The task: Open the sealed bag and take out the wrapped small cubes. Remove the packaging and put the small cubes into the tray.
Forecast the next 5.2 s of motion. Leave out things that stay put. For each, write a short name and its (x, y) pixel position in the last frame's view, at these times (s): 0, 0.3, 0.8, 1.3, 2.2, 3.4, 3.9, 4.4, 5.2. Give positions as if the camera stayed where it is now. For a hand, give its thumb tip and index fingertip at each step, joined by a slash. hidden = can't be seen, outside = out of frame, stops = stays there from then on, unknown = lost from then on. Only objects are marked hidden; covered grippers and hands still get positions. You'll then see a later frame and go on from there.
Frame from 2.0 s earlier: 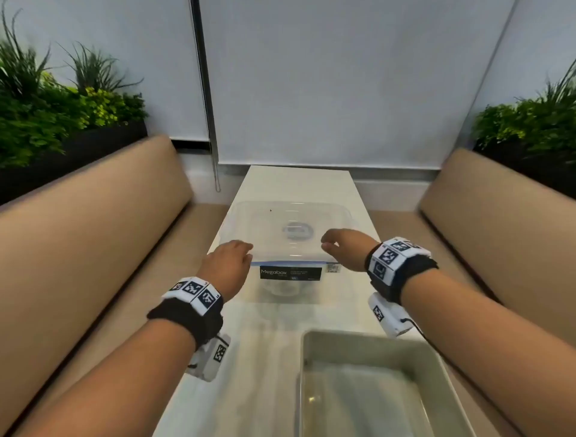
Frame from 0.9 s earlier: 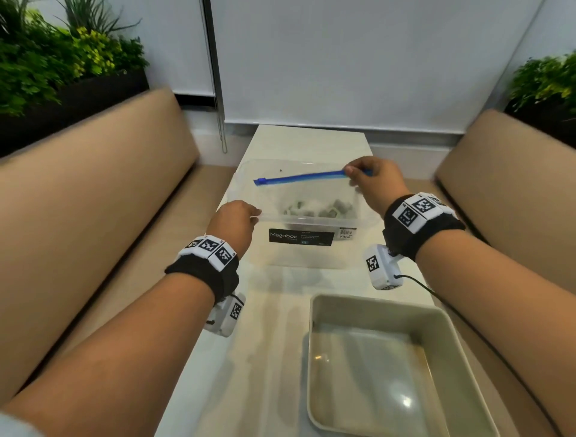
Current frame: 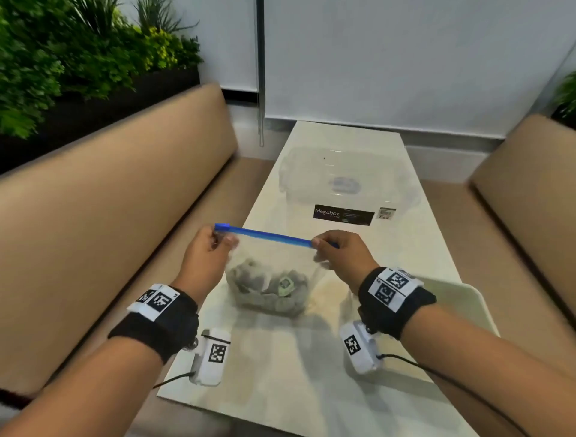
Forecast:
clear zip bag with blue seal: (268, 273) (264, 275) (261, 284) (256, 275) (259, 294) (262, 308) (269, 289) (265, 298) (242, 304)
bunch of small white packets with green tags: hidden hidden hidden hidden hidden hidden hidden (269, 285) (365, 262)
left hand: (230, 233)/(231, 229) (216, 231)/(225, 230) (225, 239)/(229, 239) (200, 237)/(204, 239) (227, 245)/(225, 269) (246, 314)/(263, 250) (245, 315)/(268, 254) (253, 281)/(265, 249) (370, 238)/(370, 246)
right hand: (315, 240)/(311, 246) (285, 228)/(281, 230) (234, 237)/(236, 239) (288, 240)/(286, 238) (282, 249)/(280, 250) (255, 314)/(253, 287) (258, 314)/(256, 308) (281, 281)/(283, 284) (363, 258)/(364, 255)

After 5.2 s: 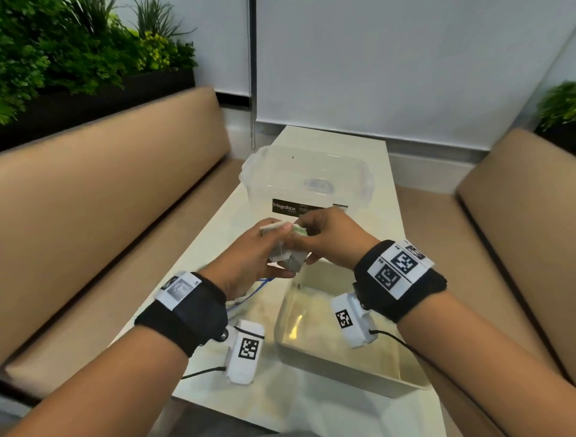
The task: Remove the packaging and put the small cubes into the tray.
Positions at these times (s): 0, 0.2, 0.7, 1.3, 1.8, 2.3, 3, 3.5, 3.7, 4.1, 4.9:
bunch of small white packets with green tags: (288, 245) (302, 258) (307, 259) (289, 254) (268, 254) (264, 259) (273, 263) (267, 263) (267, 263) (266, 265) (274, 266)
small packet with green tag: hidden hidden hidden (316, 246) (307, 286) (303, 283) (298, 278) (298, 278) (298, 278) hidden hidden
small packet with green tag: hidden hidden hidden hidden hidden hidden (283, 258) (307, 260) (310, 279) (306, 285) (304, 282)
left hand: (291, 222)/(297, 231) (305, 240)/(312, 245) (308, 244)/(314, 243) (293, 243)/(300, 245) (270, 242)/(274, 243) (266, 246)/(272, 247) (276, 250)/(282, 250) (272, 251)/(278, 252) (273, 252)/(278, 252) (272, 254)/(278, 255) (269, 248)/(285, 252)
right hand: (285, 241)/(290, 240) (304, 256)/(310, 245) (335, 250)/(321, 247) (328, 237)/(325, 239) (318, 272)/(314, 277) (317, 273)/(314, 277) (289, 242)/(296, 247) (315, 250)/(316, 251) (316, 265)/(316, 267) (312, 274)/(314, 277) (281, 282)/(273, 269)

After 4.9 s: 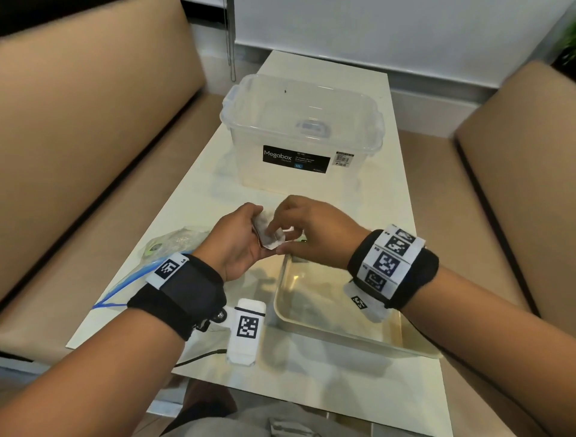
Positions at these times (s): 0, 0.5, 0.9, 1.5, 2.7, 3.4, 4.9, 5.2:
small packet with green tag: hidden (279, 220) (302, 211) (307, 256) (298, 265) (298, 265) hidden hidden
small packet with green tag: hidden hidden hidden hidden hidden (304, 226) (297, 261) (298, 267)
left hand: (262, 208)/(281, 213) (261, 212)/(277, 215) (288, 211)/(296, 214) (260, 222)/(269, 215) (251, 202)/(283, 220) (305, 247)/(307, 234) (289, 265)/(283, 262) (281, 260)/(276, 262)
right hand: (279, 250)/(269, 235) (293, 215)/(290, 214) (311, 200)/(310, 196) (311, 244)/(310, 246) (261, 238)/(262, 235) (308, 200)/(298, 202) (306, 240)/(309, 244) (300, 233)/(306, 239)

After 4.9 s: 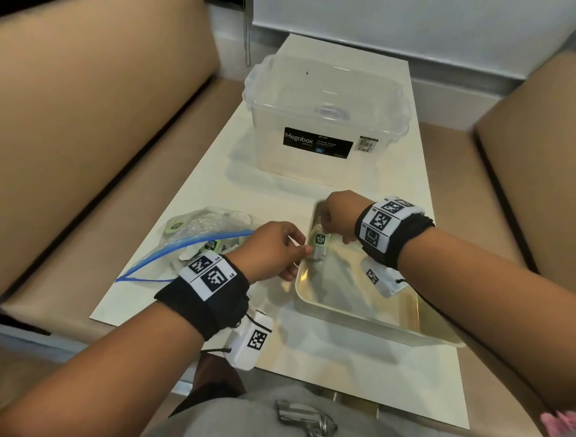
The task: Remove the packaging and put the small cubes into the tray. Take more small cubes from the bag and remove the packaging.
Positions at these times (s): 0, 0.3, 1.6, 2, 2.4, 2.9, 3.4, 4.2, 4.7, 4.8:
clear zip bag with blue seal: (198, 239) (198, 239) (214, 220) (205, 224) (208, 229) (187, 251) (191, 244) stops
bunch of small white packets with green tags: hidden hidden hidden hidden hidden (193, 235) (233, 198) (302, 210) (293, 203) (294, 203)
small packet with green tag: hidden hidden hidden hidden hidden hidden (256, 158) (337, 170) (349, 193) (359, 195)
left hand: (311, 248)/(303, 245) (306, 241)/(299, 243) (185, 246)/(200, 186) (182, 256)/(198, 194) (185, 257)/(201, 197) (163, 208)/(187, 189) (155, 155)/(201, 160) (299, 186)/(306, 186) (299, 191)/(294, 185) (295, 194)/(293, 184)
right hand: (326, 225)/(329, 229) (323, 216)/(329, 222) (207, 248)/(208, 238) unknown

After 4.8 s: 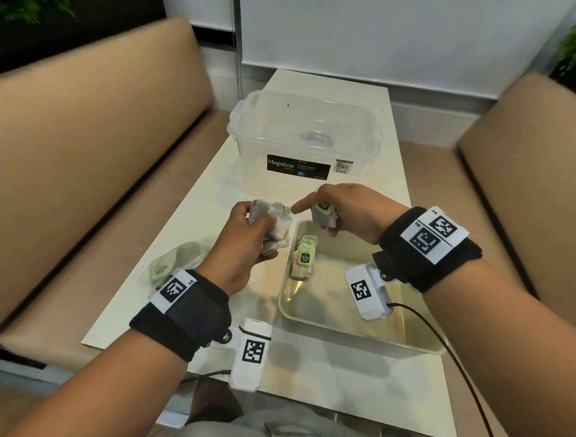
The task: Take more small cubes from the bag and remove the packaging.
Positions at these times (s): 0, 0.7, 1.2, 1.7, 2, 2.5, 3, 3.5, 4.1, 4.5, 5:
bunch of small white packets with green tags: (272, 223) (278, 234) (268, 233) (255, 240) (250, 241) (251, 244) (259, 245) (260, 248) (254, 244) (249, 245) (244, 250)
small packet with green tag: (323, 214) (291, 203) (285, 205) (303, 252) (299, 269) (297, 273) (297, 273) (297, 273) (297, 273) (297, 273) hidden
small packet with green tag: hidden hidden hidden hidden hidden hidden (275, 232) (272, 214) (279, 212) (312, 277) (300, 278)
left hand: (272, 215)/(270, 206) (270, 211)/(288, 217) (272, 208)/(279, 212) (247, 221)/(260, 218) (241, 225)/(255, 222) (238, 235)/(255, 225) (256, 228)/(265, 216) (260, 218)/(268, 222) (250, 212)/(262, 216) (245, 216)/(256, 217) (238, 232)/(252, 222)
right hand: (311, 200)/(297, 211) (293, 200)/(292, 199) (298, 201)/(296, 198) (316, 240)/(314, 241) (307, 261)/(308, 261) (306, 246)/(310, 248) (279, 220)/(280, 215) (284, 200)/(276, 196) (292, 201)/(289, 199) (310, 269)/(311, 265) (307, 264)/(310, 268)

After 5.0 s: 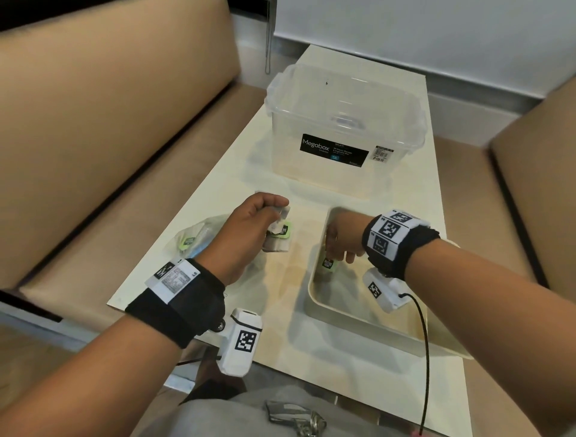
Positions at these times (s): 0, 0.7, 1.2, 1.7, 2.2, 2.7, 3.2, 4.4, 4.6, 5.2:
bunch of small white packets with green tags: (278, 231) (292, 232) (292, 229) (285, 212) (277, 224) (271, 230) (281, 233) (284, 206) (289, 205) (286, 227)
small packet with green tag: hidden (287, 213) (307, 203) (319, 203) (339, 239) (324, 273) (325, 275) (325, 275) (325, 275) hidden
small packet with green tag: hidden hidden hidden hidden hidden hidden hidden (322, 220) (326, 213) (333, 272)
left hand: (273, 211)/(289, 203) (298, 214)/(297, 202) (286, 211)/(305, 201) (312, 215)/(307, 211) (280, 210)/(293, 206) (271, 216)/(287, 212) (280, 214)/(297, 210) (299, 218)/(306, 215) (310, 216)/(311, 207) (279, 229)/(302, 220)
right hand: (336, 252)/(338, 255) (303, 223)/(305, 217) (316, 200)/(314, 204) (326, 192)/(321, 193) (344, 230)/(343, 231) (330, 260)/(331, 260) (308, 235)/(321, 240) (336, 220)/(341, 209) (342, 216)/(344, 208) (339, 260)/(339, 261)

